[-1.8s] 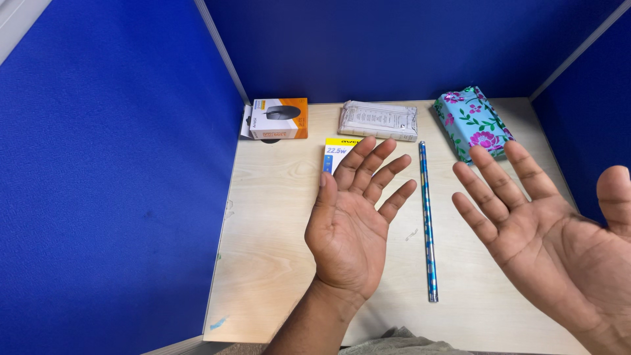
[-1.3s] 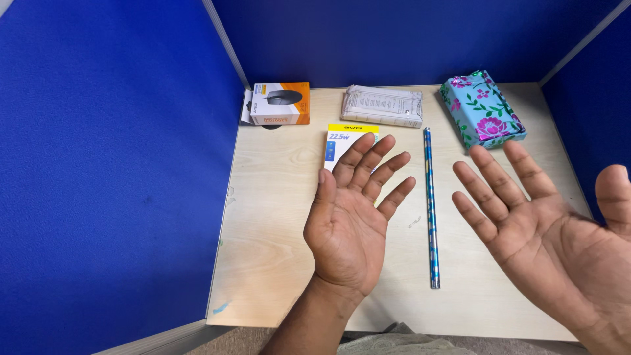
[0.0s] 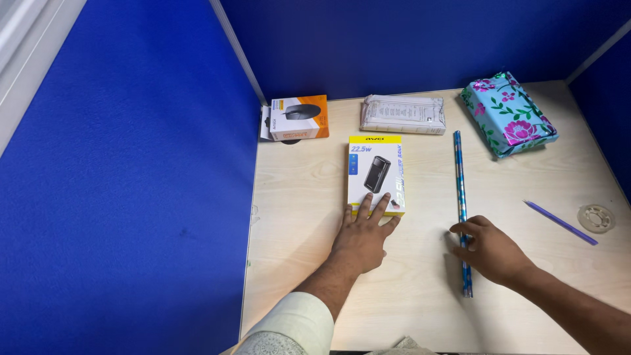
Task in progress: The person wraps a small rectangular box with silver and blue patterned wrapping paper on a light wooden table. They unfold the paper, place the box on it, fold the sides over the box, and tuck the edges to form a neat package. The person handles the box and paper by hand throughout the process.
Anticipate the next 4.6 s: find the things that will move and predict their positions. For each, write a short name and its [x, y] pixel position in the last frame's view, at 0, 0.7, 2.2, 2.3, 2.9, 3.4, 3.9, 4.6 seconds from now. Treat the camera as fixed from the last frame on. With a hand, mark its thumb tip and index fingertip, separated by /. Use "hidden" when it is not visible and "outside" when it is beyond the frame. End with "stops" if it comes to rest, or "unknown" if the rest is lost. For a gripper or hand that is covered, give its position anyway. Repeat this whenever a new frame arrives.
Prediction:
white and yellow power bank box: [376, 176] [337, 174] [328, 174] stops
silver and blue wrapping paper: [462, 213] [461, 215] [442, 224] [449, 225] [436, 216] [430, 212] [426, 219] [436, 233]
left hand: [382, 253]/[398, 216] [349, 251]/[353, 215] [413, 217]/[419, 220] [422, 214]/[428, 219] [385, 203]/[391, 207] [371, 203]/[370, 207] [338, 208]/[325, 201] [336, 226]/[336, 228]
right hand: [454, 250]/[454, 231] [466, 236]/[474, 216] [481, 230]/[460, 227] [478, 214]/[464, 220] [481, 192]/[471, 209] [503, 182]/[488, 194] [538, 194]/[526, 203] [555, 199]/[553, 207]

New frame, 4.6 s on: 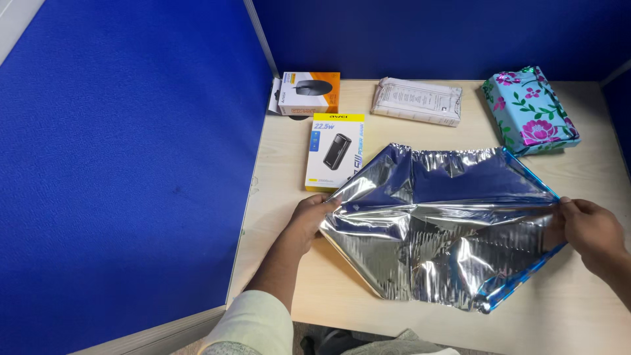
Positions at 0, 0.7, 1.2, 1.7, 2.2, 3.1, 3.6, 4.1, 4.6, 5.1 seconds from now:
silver and blue wrapping paper: [439, 222] [444, 217] [445, 214] [459, 216] [451, 216] [448, 233] [447, 223] [441, 213] [449, 222] [446, 216]
left hand: [338, 204]/[338, 206] [351, 241]/[339, 224] [328, 229]/[325, 228] [354, 197]/[351, 224] [388, 189]/[377, 178] [396, 182]/[400, 193] [372, 162]/[364, 148] [408, 200]/[408, 174] [409, 235]/[406, 187] [406, 231]/[404, 186]
right hand: [567, 202]/[563, 209] [480, 256]/[490, 226] [492, 251]/[513, 217] [486, 249]/[495, 216] [482, 266]/[480, 209] [470, 253]/[493, 198] [471, 255]/[478, 208] [467, 239]/[475, 215] [476, 205]/[485, 172] [486, 206]/[499, 166]

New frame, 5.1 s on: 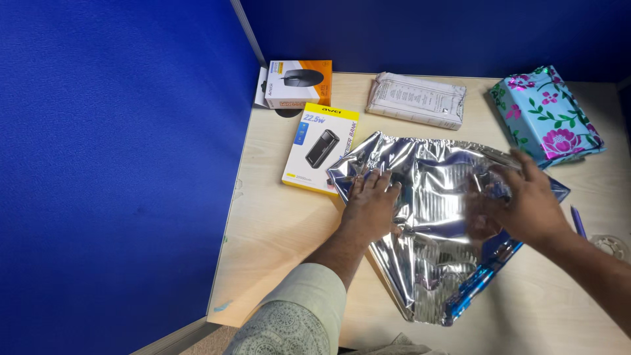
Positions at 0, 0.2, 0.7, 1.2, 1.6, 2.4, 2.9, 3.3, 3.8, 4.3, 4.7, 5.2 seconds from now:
silver and blue wrapping paper: [439, 217] [440, 205] [436, 216] [438, 215] [443, 206] [484, 209] [478, 210] [465, 212] [464, 213] [475, 211] [455, 211] [439, 207]
left hand: [396, 231]/[396, 184] [406, 220]/[405, 186] [393, 248]/[388, 191] [400, 250]/[395, 192] [367, 191]/[358, 172] [445, 204]/[414, 201] [454, 253]/[472, 207] [431, 225]/[418, 197] [399, 197]/[394, 184] [425, 185]/[426, 195] [397, 187]/[395, 187] [372, 190]/[368, 189]
right hand: [481, 207]/[497, 165] [457, 243]/[453, 229] [512, 286]/[483, 267] [475, 249]/[481, 244] [459, 258]/[459, 217] [458, 255]/[460, 206] [457, 257]/[469, 212] [461, 261]/[469, 210] [463, 260]/[470, 216] [459, 261]/[467, 212] [463, 258]/[468, 209] [463, 255]/[471, 208]

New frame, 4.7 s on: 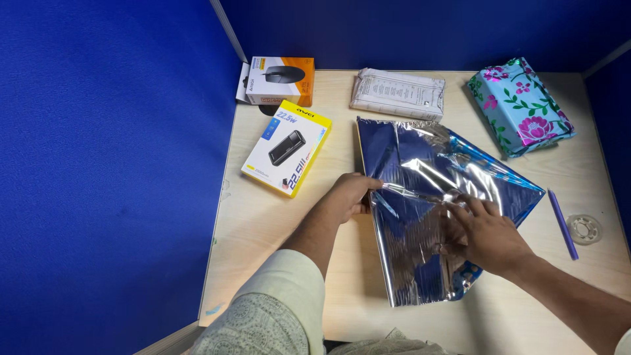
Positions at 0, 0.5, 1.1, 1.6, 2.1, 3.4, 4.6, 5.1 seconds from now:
white and yellow power bank box: [287, 148] [287, 148] [287, 148] [287, 148] [287, 148] [264, 154] [391, 191] [392, 198]
silver and blue wrapping paper: [437, 204] [421, 201] [414, 202] [420, 202] [422, 199] [418, 198] [420, 197] [414, 195]
left hand: [381, 183]/[379, 183] [355, 187]/[352, 186] [336, 183]/[322, 198] [333, 191]/[321, 173] [332, 193]/[326, 182] [301, 192]/[257, 142] [425, 224]/[368, 185] [394, 249]/[355, 198]
right hand: [446, 250]/[449, 202] [446, 247]/[452, 201] [444, 249]/[449, 200] [442, 248]/[445, 201] [446, 248]/[451, 200] [441, 248]/[453, 198] [430, 213]/[446, 197] [419, 205]/[424, 211]

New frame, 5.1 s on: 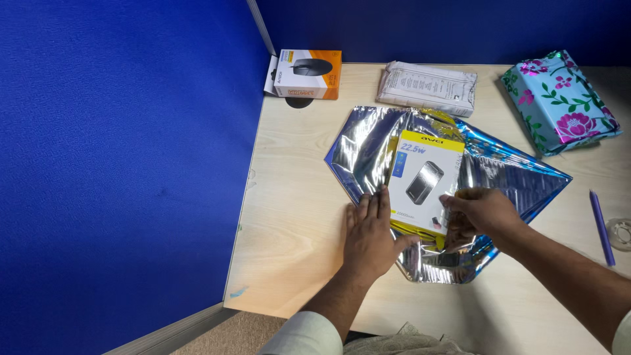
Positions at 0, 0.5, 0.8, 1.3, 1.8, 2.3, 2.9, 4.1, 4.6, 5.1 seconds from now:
white and yellow power bank box: [425, 184] [429, 178] [428, 177] [428, 182] [430, 184] [422, 189] [422, 195] [435, 184] [439, 190] [437, 190]
silver and blue wrapping paper: [441, 187] [440, 188] [443, 186] [449, 193] [442, 199] [432, 200] [438, 202] [450, 191] [453, 193] [458, 196]
left hand: [418, 240]/[380, 188] [380, 223]/[337, 199] [385, 217]/[377, 217] [391, 205]/[392, 201] [379, 204]/[377, 203] [364, 199]/[360, 202] [385, 212]/[363, 199] [420, 261]/[383, 207] [419, 263]/[388, 209] [411, 199]/[407, 204]
right hand: [444, 198]/[448, 204] [451, 193]/[457, 193] [450, 193]/[455, 195] [451, 195]/[456, 196] [458, 195]/[458, 198] [455, 202]/[452, 204] [439, 215]/[455, 208] [453, 204]/[466, 195] stops

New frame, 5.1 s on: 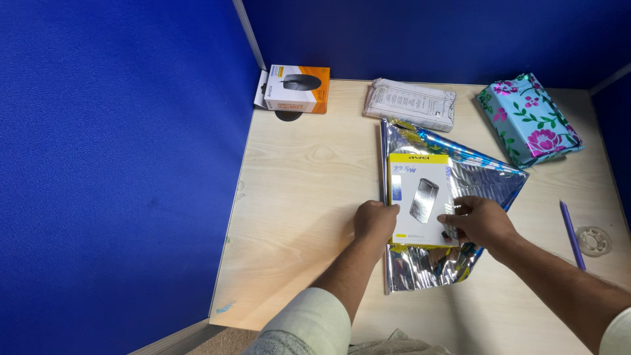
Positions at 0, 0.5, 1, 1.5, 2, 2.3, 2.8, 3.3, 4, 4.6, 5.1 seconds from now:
silver and blue wrapping paper: [444, 205] [444, 203] [441, 208] [448, 203] [445, 202] [445, 199] [447, 197] [446, 196] [425, 205] [427, 210] [430, 211]
left hand: [398, 208]/[395, 214] [392, 213]/[387, 212] [386, 208]/[382, 204] [418, 184]/[413, 182] [437, 213]/[437, 191] [442, 213]/[451, 194] [440, 219]/[449, 191] [440, 217]/[457, 193] [438, 232]/[432, 188] [412, 232]/[432, 195] [424, 237]/[427, 192]
right hand: [441, 218]/[455, 207] [442, 219]/[458, 204] [443, 221]/[459, 204] [445, 218]/[460, 203] [451, 218]/[457, 206] [454, 216]/[454, 209] [453, 206]/[451, 212] [454, 211]/[453, 218] [479, 222]/[503, 200] [486, 213]/[510, 189] [525, 189]/[539, 167]

